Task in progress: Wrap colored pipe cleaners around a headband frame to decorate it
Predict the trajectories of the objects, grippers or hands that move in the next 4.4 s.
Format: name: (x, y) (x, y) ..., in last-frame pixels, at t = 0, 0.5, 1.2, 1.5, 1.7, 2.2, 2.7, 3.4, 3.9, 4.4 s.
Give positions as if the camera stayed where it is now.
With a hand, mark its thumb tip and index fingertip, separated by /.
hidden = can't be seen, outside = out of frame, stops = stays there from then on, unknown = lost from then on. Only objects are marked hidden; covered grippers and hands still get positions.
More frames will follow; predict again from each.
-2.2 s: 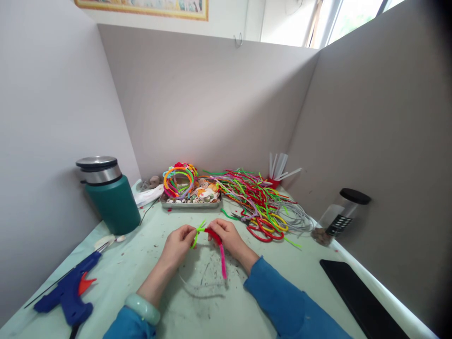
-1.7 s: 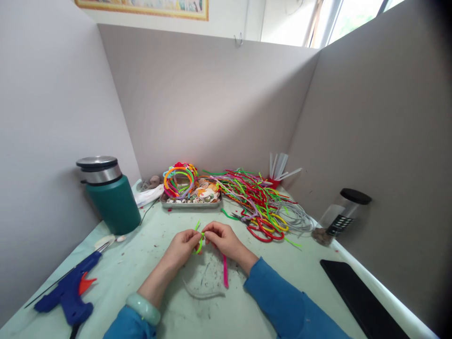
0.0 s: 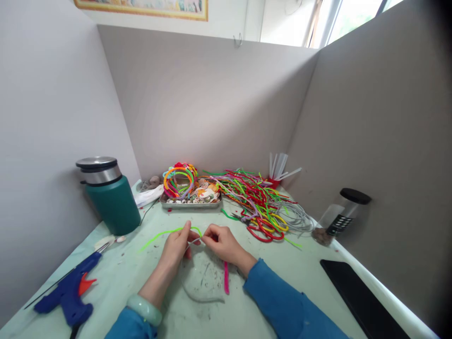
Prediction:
headband frame partly wrapped in pink and red: (203, 239) (204, 235) (207, 242) (207, 243) (207, 242) (206, 242) (206, 237) (165, 204) (216, 225) (212, 235)
lime green pipe cleaner: (172, 232) (187, 236) (191, 230) (190, 230) (192, 230) (192, 235) (193, 226) (157, 206) (191, 208) (198, 235)
left hand: (193, 223)/(199, 237) (201, 237)/(204, 234) (199, 242)/(203, 237) (202, 242)/(203, 237) (201, 241)/(203, 237) (199, 242)/(203, 237) (200, 237)/(205, 232) (165, 209)/(165, 205) (213, 225)/(217, 228) (183, 206)/(179, 197)

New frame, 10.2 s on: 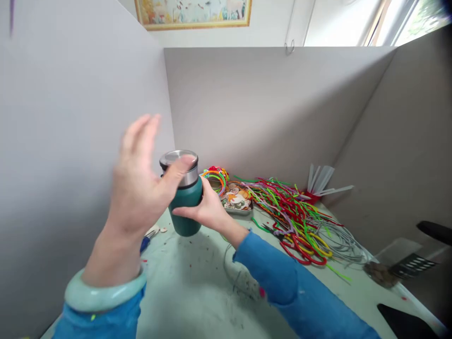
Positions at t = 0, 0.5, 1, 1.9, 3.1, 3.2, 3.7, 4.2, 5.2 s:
headband frame partly wrapped in pink and red: (229, 252) hidden hidden (248, 241) (249, 245) (248, 245) (249, 246) (247, 247) (250, 242)
lime green pipe cleaner: hidden hidden hidden (228, 232) (246, 261) (242, 260) (245, 257) (227, 235) (235, 231)
teal thermos with steel lid: (184, 195) (163, 188) stops
left hand: (191, 158)/(164, 117) (178, 239)/(186, 235) (179, 236)/(186, 232) (241, 240)/(245, 239) (252, 248)/(250, 253) (248, 249)/(248, 250) (245, 246)/(245, 248) (247, 240)/(244, 255) (246, 243)/(251, 242)
right hand: (175, 212)/(190, 176) (154, 191)/(172, 174) (165, 202)/(176, 180) (256, 246)/(250, 244) (255, 246)/(251, 246) (255, 245)/(251, 247) (255, 246)/(251, 248) (253, 248)/(250, 250) (257, 243)/(253, 246)

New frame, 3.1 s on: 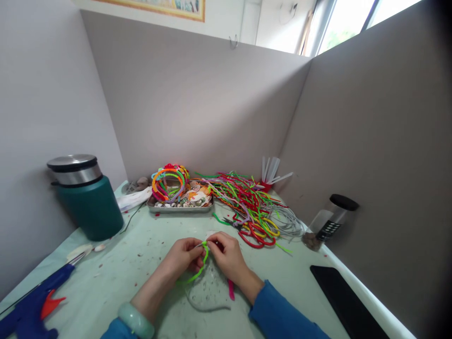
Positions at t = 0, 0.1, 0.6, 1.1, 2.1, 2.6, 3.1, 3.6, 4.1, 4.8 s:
lime green pipe cleaner: (203, 262) (200, 262) (202, 258) (181, 239) (191, 232) (178, 233) (199, 259) (200, 258) (199, 263) (203, 259)
left hand: (208, 246)/(207, 252) (205, 248)/(206, 249) (202, 246)/(203, 248) (204, 239)/(200, 256) (202, 243)/(209, 240) (204, 242)/(208, 243) (207, 243)/(207, 241) (209, 242)/(207, 243) (206, 244)/(202, 250) (201, 251)/(205, 245)

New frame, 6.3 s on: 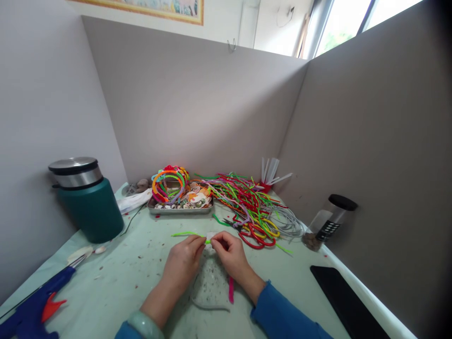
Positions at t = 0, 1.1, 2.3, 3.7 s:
headband frame partly wrapped in pink and red: (208, 242) (207, 244) (206, 248) (214, 251)
lime green pipe cleaner: (190, 234) (203, 279) (183, 238) (189, 239)
left hand: (203, 245)/(209, 240) (201, 252)/(207, 245) (206, 243)/(202, 255) (213, 248)/(203, 262)
right hand: (215, 240)/(212, 244) (213, 243)/(210, 246) (212, 246)/(209, 250) (339, 299)/(349, 286)

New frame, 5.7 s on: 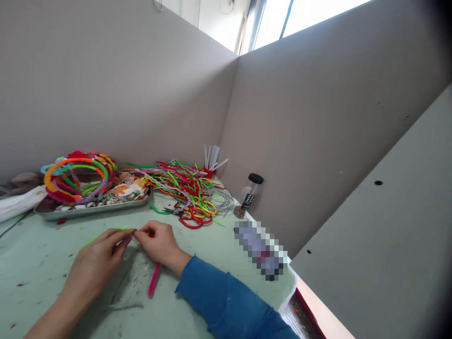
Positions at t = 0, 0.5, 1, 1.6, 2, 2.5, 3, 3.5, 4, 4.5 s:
headband frame partly wrapped in pink and red: (135, 235) (133, 236) (130, 244) (136, 237) (133, 240) (130, 241) (127, 247) (126, 252) (126, 249) (132, 239)
lime green pipe cleaner: (117, 231) (126, 248) (124, 256) (122, 267) (112, 249) (102, 231) (101, 240) (101, 241) (101, 238) (110, 231)
right hand: (136, 234)/(137, 235) (135, 234)/(136, 235) (133, 238)/(132, 240) (139, 230)/(138, 232) (136, 237)/(135, 238) (133, 241)/(133, 243) (130, 248)/(131, 252) (132, 250)/(132, 255) (130, 248)/(135, 254) (136, 238)/(138, 243)

